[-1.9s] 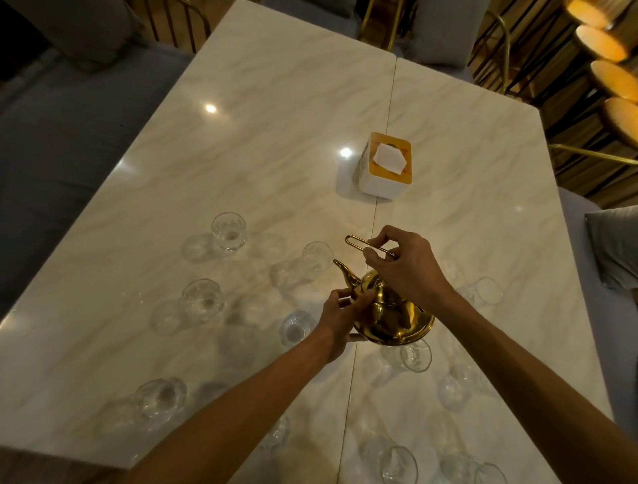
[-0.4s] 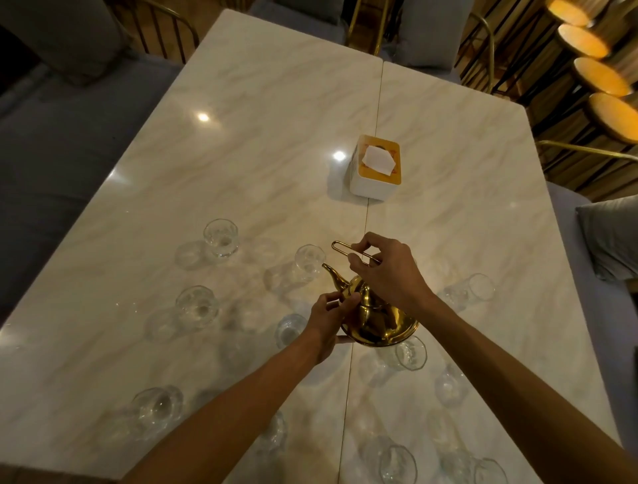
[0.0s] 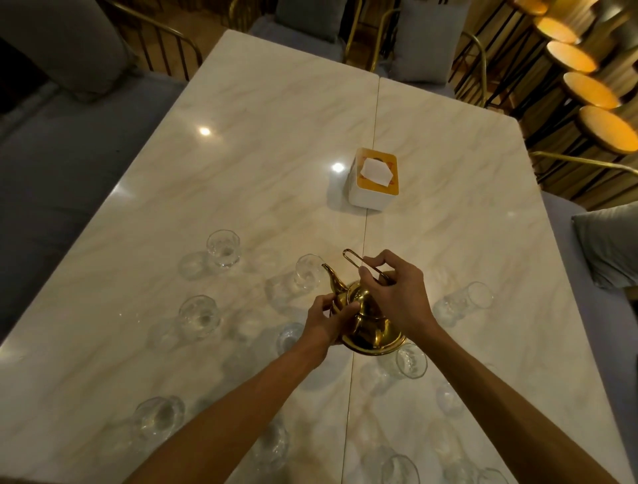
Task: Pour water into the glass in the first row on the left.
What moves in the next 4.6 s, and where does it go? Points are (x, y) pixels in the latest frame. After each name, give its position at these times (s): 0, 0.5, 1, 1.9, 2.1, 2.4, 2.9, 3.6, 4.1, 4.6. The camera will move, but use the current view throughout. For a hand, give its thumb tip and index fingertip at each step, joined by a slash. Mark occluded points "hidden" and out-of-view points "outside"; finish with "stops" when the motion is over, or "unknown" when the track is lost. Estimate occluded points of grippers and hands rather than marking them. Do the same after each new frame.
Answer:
gold metal teapot: (370, 318) (377, 323) (456, 421) outside outside outside outside outside outside outside
left hand: (357, 305)/(340, 296) (371, 309)/(346, 288) (453, 398)/(419, 349) outside outside outside outside outside outside outside
right hand: (363, 269)/(366, 266) (396, 280)/(402, 277) (510, 387)/(515, 384) outside outside outside outside outside outside outside

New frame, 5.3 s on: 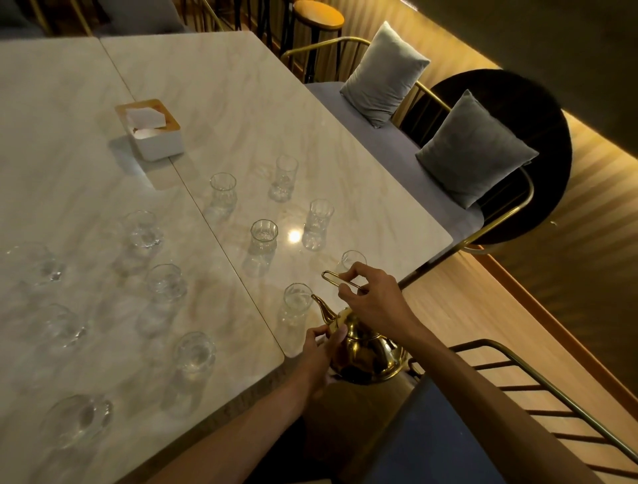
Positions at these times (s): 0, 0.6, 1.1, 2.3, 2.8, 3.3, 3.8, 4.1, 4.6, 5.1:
gold metal teapot: (366, 347) (367, 330) (350, 266) (338, 200) (336, 206) (338, 212) stops
left hand: (348, 329)/(334, 328) (353, 313)/(332, 303) (343, 254)/(314, 242) (331, 196)/(297, 197) (322, 207)/(295, 215) (324, 212)/(302, 228) (321, 209)/(304, 225) stops
right hand: (341, 285)/(341, 281) (364, 277)/(363, 273) (357, 219)/(359, 228) (330, 161)/(320, 152) (311, 171)/(300, 164) (300, 182)/(288, 178) (292, 182)/(282, 180) (289, 181)/(279, 180) stops

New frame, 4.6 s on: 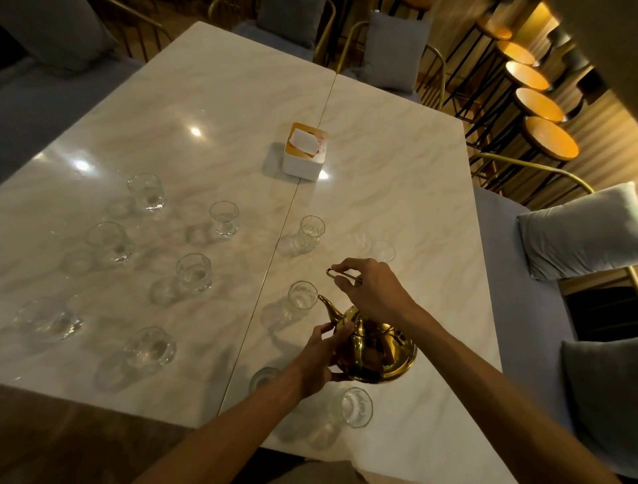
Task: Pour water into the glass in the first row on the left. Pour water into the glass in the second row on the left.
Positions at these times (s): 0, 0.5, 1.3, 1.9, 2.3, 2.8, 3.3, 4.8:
gold metal teapot: (374, 346) (375, 348) (373, 351) (369, 356) (360, 349) (369, 295) (377, 252) (374, 246)
left hand: (353, 327)/(340, 326) (352, 329)/(340, 328) (350, 331)/(340, 330) (354, 335)/(334, 328) (352, 335)/(327, 316) (362, 280)/(333, 264) (370, 239)/(343, 239) (363, 230)/(349, 247)
right hand: (337, 276)/(333, 265) (336, 276)/(334, 263) (335, 279)/(342, 273) (345, 286)/(353, 285) (354, 289)/(362, 288) (376, 236)/(384, 237) (369, 195)/(374, 195) (342, 193)/(347, 193)

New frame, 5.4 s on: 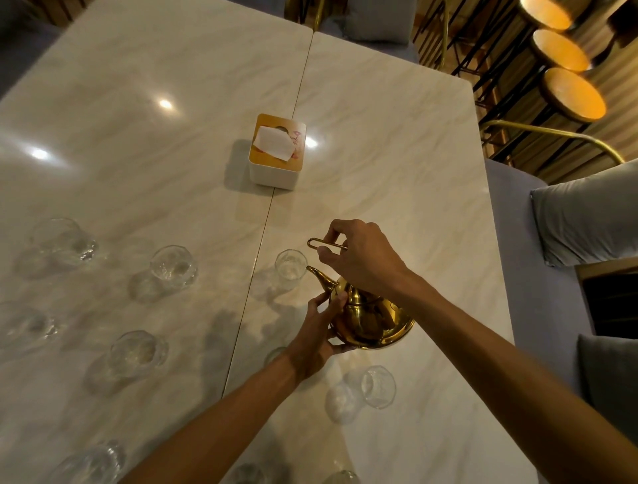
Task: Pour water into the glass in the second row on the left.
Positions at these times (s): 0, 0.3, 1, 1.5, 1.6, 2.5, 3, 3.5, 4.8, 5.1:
gold metal teapot: (368, 312) (368, 313) (368, 315) (364, 319) (361, 320) outside outside outside outside outside
left hand: (351, 293)/(339, 293) (350, 293)/(340, 292) (351, 294)/(340, 295) (349, 299)/(330, 293) (346, 299)/(326, 292) (433, 469)/(388, 376) outside outside outside outside
right hand: (318, 245)/(325, 239) (317, 244)/(324, 238) (317, 246)/(326, 240) (324, 249)/(331, 245) (329, 249)/(335, 248) (490, 451)/(496, 437) outside outside outside outside

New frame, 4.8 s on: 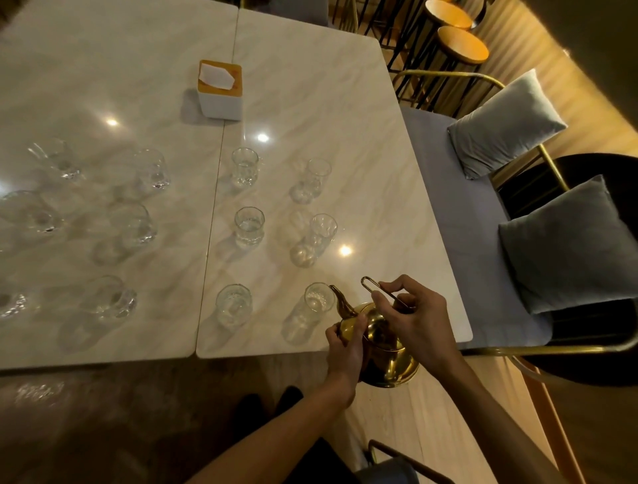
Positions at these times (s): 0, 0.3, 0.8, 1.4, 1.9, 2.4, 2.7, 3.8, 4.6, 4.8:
gold metal teapot: (382, 344) (385, 347) (392, 356) (395, 356) (399, 359) (400, 357) (400, 356) (403, 354) (387, 364) (383, 355)
left hand: (365, 316)/(342, 321) (365, 314)/(345, 327) (366, 316)/(360, 338) (371, 320)/(374, 335) (375, 322)/(390, 336) (371, 321)/(392, 334) (373, 319)/(395, 333) (371, 318)/(398, 328) (374, 330)/(353, 336) (372, 322)/(344, 324)
right hand: (376, 295)/(380, 290) (369, 289)/(372, 283) (362, 288)/(365, 284) (356, 283)/(363, 280) (357, 285)/(364, 284) (354, 284)/(361, 280) (354, 281)/(360, 279) (351, 278)/(358, 274) (381, 298)/(385, 293) (391, 293)/(393, 292)

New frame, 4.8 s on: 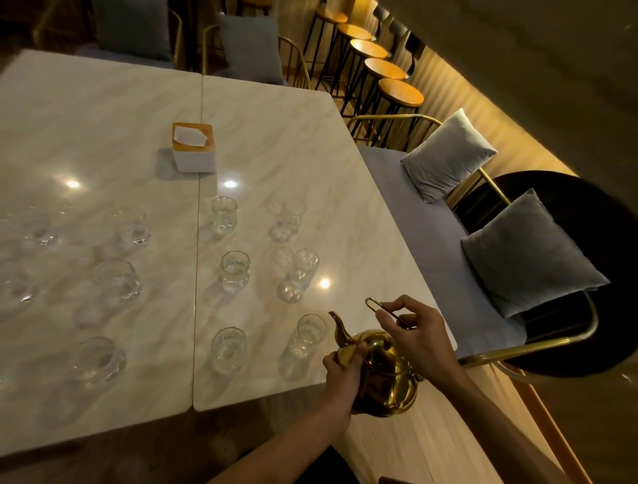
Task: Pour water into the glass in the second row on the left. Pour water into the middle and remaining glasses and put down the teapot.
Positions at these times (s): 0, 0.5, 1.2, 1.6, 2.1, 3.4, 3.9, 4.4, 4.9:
gold metal teapot: (380, 371) (377, 299) (385, 259) (382, 261) (378, 257) (377, 255) stops
left hand: (365, 342)/(339, 350) (364, 285)/(337, 281) (368, 249)/(343, 259) (361, 252)/(347, 264) (351, 252)/(347, 265) (345, 251)/(358, 253) (342, 251)/(355, 252) (343, 249)/(357, 249) (344, 249)/(358, 249)
right hand: (379, 311)/(380, 310) (382, 248)/(384, 244) (370, 224)/(370, 218) (353, 225)/(353, 222) (339, 220)/(340, 219) (324, 221)/(326, 217) (318, 221)/(320, 218) stops

